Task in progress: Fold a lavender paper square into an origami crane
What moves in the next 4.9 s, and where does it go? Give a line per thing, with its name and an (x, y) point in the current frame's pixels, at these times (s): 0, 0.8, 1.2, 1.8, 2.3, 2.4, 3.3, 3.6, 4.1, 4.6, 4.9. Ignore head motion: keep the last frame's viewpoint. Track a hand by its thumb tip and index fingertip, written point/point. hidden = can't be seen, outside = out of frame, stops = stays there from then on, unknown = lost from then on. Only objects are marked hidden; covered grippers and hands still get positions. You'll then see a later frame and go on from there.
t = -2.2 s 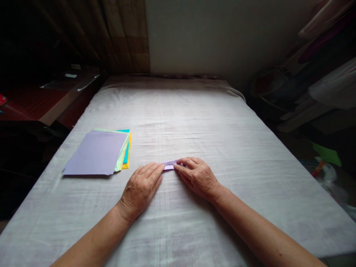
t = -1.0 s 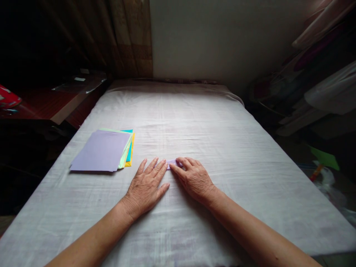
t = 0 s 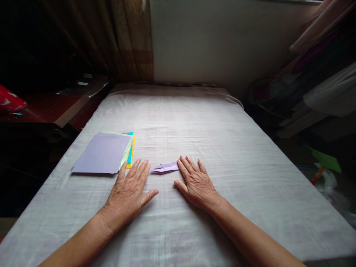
folded lavender origami paper: (167, 168) (172, 167) (173, 165) (172, 167) (172, 165) (171, 165) (168, 162) (171, 160) (172, 164) stops
left hand: (160, 189)/(152, 165) (166, 193)/(165, 170) (166, 191)/(165, 169) (165, 174)/(163, 170) (160, 168)/(160, 171) (161, 165)/(161, 168) (163, 165)/(164, 159) (163, 163)/(166, 157) (167, 163)/(171, 158) (168, 166)/(172, 159) (168, 167)/(172, 162)
right hand: (175, 180)/(177, 162) (177, 179)/(182, 161) (164, 186)/(164, 165) (179, 176)/(177, 163) (180, 170)/(176, 164) (180, 164)/(177, 165) (177, 154)/(174, 153) (179, 157)/(177, 157) (181, 166)/(176, 166) (180, 167)/(171, 163) (177, 165)/(171, 163)

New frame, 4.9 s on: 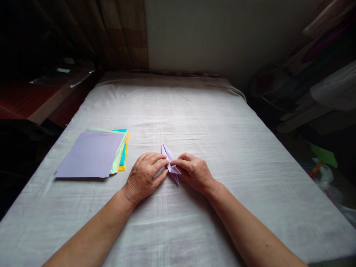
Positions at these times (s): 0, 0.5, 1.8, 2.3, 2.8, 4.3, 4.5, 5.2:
left hand: (166, 168)/(171, 162) (167, 166)/(170, 166) (163, 161)/(164, 150) (162, 160)/(162, 141) (162, 159)/(162, 142) (164, 156)/(162, 152) (164, 157)/(163, 151) (165, 157)/(166, 152)
right hand: (176, 165)/(169, 163) (178, 166)/(170, 162) (172, 156)/(173, 160) (170, 170)/(166, 169) (171, 169)/(166, 167) (170, 155)/(171, 159) stops

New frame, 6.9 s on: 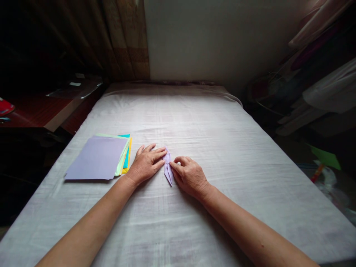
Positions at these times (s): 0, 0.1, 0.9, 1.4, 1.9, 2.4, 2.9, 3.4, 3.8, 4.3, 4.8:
folded lavender origami paper: (168, 167) (168, 166) (167, 162) (165, 165) (167, 167) (169, 165) (171, 165) (171, 166) (171, 159) (170, 156) (170, 156)
left hand: (164, 161)/(168, 153) (164, 161)/(168, 153) (165, 164)/(168, 162) (162, 159)/(163, 161) (166, 161)/(166, 162) (166, 162)/(169, 163) (164, 166)/(172, 163) (165, 168)/(171, 163) (167, 168)/(171, 164) (167, 160)/(168, 163) (168, 161)/(167, 163)
right hand: (172, 168)/(169, 165) (172, 168)/(168, 165) (170, 171)/(166, 162) (176, 166)/(170, 160) (172, 168)/(165, 159) (174, 163)/(175, 150) (174, 158)/(172, 150) (178, 166)/(171, 162) (176, 163)/(171, 162) (175, 160)/(172, 162) (174, 158)/(174, 162)

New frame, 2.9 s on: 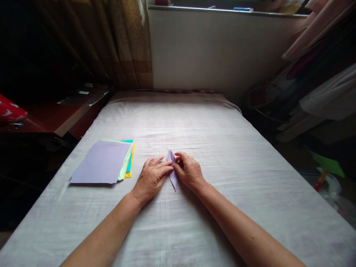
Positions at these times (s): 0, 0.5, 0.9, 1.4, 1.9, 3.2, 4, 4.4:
folded lavender origami paper: (173, 170) (173, 171) (173, 164) (172, 161) stops
left hand: (166, 171)/(173, 168) (166, 173)/(173, 168) (169, 173)/(173, 169) (169, 165)/(170, 168) (170, 166)/(169, 168) (170, 170)/(175, 162) (169, 169)/(173, 162) (171, 165)/(172, 162)
right hand: (176, 163)/(174, 155) (179, 171)/(172, 167) (178, 168)/(173, 167) (177, 165)/(174, 167) (176, 163)/(175, 167) (176, 163)/(176, 166) stops

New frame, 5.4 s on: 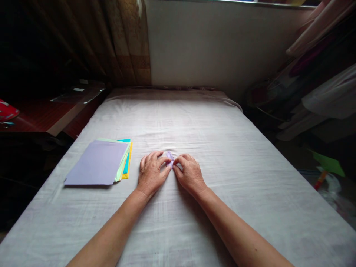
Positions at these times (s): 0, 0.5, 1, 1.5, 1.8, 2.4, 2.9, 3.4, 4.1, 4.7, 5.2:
left hand: (169, 166)/(170, 161) (167, 164)/(169, 161) (166, 165)/(165, 160) (169, 166)/(171, 162) (169, 166)/(170, 162) (175, 168)/(174, 165) (174, 167)/(174, 165) (175, 168)/(174, 163) (176, 170)/(172, 166) (176, 168)/(172, 165) (175, 167)/(172, 167)

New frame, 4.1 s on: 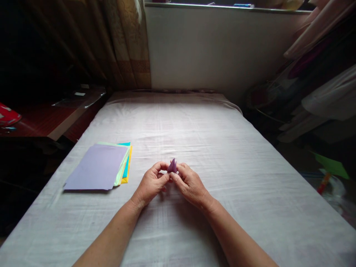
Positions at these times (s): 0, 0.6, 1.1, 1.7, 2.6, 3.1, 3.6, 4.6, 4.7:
folded lavender origami paper: (173, 167) (172, 167) (172, 166) (176, 176) (175, 172) stops
left hand: (176, 174)/(172, 170) (175, 172)/(171, 168) (175, 171)/(172, 171) (176, 178)/(175, 175) (181, 195)/(175, 170) (174, 202)/(171, 174) (176, 200)/(172, 174) stops
right hand: (171, 174)/(166, 169) (171, 173)/(173, 172) (172, 171)/(175, 175) (177, 168)/(177, 170) (176, 179)/(172, 165) (181, 183)/(180, 166) (186, 177)/(185, 165) (183, 167)/(178, 159) (180, 167)/(177, 159)

